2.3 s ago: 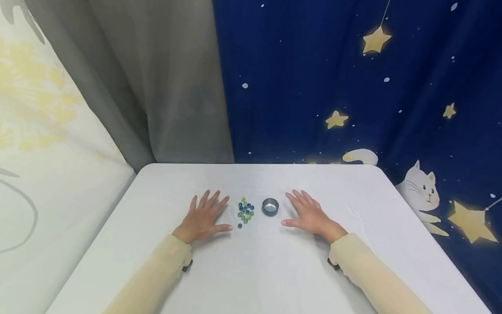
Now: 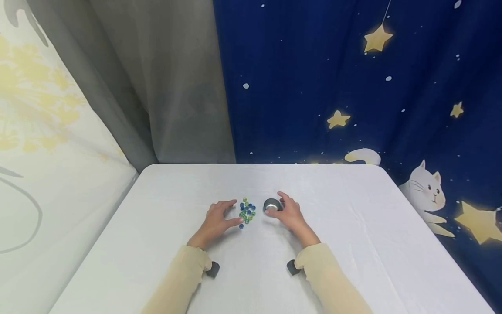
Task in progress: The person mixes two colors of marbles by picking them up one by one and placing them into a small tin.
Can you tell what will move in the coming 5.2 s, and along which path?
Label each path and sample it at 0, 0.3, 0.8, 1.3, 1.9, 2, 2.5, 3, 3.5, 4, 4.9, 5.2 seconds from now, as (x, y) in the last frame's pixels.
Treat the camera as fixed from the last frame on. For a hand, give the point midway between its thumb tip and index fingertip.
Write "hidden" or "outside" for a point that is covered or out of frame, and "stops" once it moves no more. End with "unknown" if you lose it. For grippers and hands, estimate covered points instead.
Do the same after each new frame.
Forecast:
blue glass marble: (241, 226) (241, 226) (241, 226) (241, 226) (241, 226) (241, 226) (241, 226) (240, 226) (239, 220) (242, 217) (248, 212) (250, 213)
left hand: (235, 211) (236, 214) (237, 219) (237, 225) (235, 225) (235, 225) (236, 226) (235, 227) (234, 222) (237, 218) (244, 214) (246, 215)

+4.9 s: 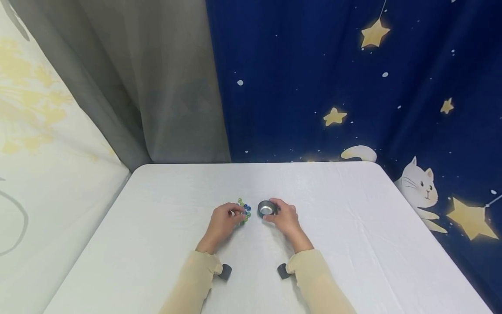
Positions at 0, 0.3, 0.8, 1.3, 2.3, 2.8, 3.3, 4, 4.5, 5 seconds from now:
blue glass marble: (244, 213) (247, 214) (251, 211) (255, 211) (263, 210) (264, 209) (263, 209) (264, 216) stops
left hand: (240, 215) (242, 216) (244, 213) (248, 211) (256, 210) (256, 210) (256, 209) (241, 205) (230, 210) (230, 216)

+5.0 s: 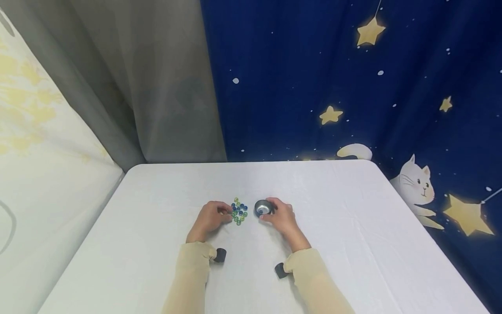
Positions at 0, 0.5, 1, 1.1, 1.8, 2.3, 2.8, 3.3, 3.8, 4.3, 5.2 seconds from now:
green glass marble: (234, 215) (234, 215) (234, 215) (234, 214) (234, 209) (236, 206) (247, 206) (256, 206) (257, 204) (259, 206) (263, 213)
left hand: (227, 216) (227, 217) (227, 217) (227, 216) (229, 210) (230, 207) (242, 207) (251, 206) (252, 204) (254, 206) (236, 212)

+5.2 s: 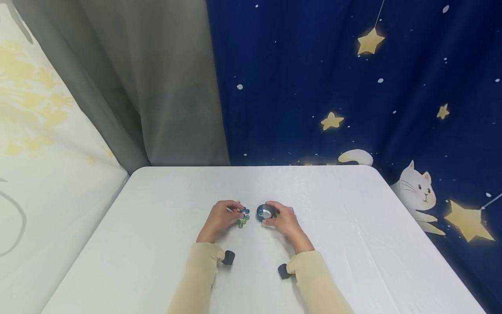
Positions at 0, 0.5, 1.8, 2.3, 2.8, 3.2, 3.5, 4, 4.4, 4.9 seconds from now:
green glass marble: (238, 221) (238, 221) (238, 221) (239, 215) (241, 207) (244, 206) (248, 206) (255, 204) (257, 205) (259, 207)
left hand: (238, 214) (233, 221) (234, 222) (234, 217) (236, 209) (239, 207) (243, 207) (250, 204) (251, 205) (254, 206)

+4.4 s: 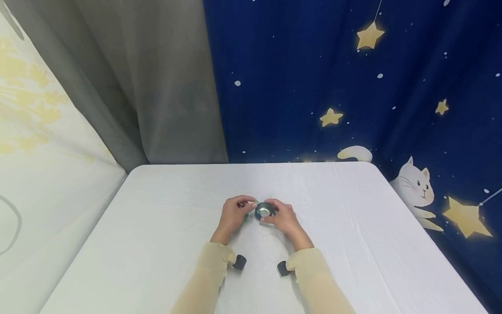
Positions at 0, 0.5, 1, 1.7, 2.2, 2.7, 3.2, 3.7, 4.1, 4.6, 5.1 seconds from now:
green glass marble: (256, 203) (259, 205) (264, 211) hidden hidden hidden hidden hidden hidden hidden hidden
green glass marble: (240, 223) (240, 223) (240, 223) (240, 223) (240, 223) (240, 223) (239, 222) (239, 222) (239, 220) (239, 218) (240, 213)
left hand: (251, 203) (254, 204) (251, 203) (235, 202) (232, 215) (233, 222) (235, 224) (234, 223) (234, 222) (233, 219) (235, 216)

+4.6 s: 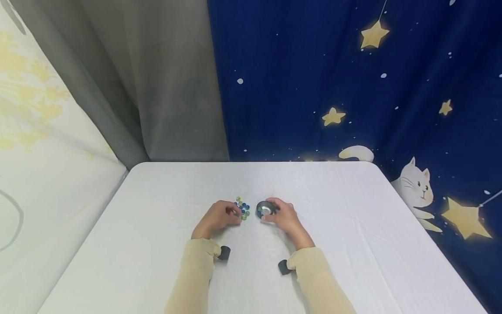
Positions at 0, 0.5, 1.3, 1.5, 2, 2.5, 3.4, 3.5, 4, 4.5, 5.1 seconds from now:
green glass marble: (241, 217) (242, 212) (249, 205) (252, 204) (259, 203) (262, 202) (267, 210) (267, 210) hidden hidden hidden
left hand: (235, 219) (237, 215) (244, 207) (247, 206) (255, 203) (257, 202) (253, 202) (252, 202) (246, 205) (240, 213) (239, 217)

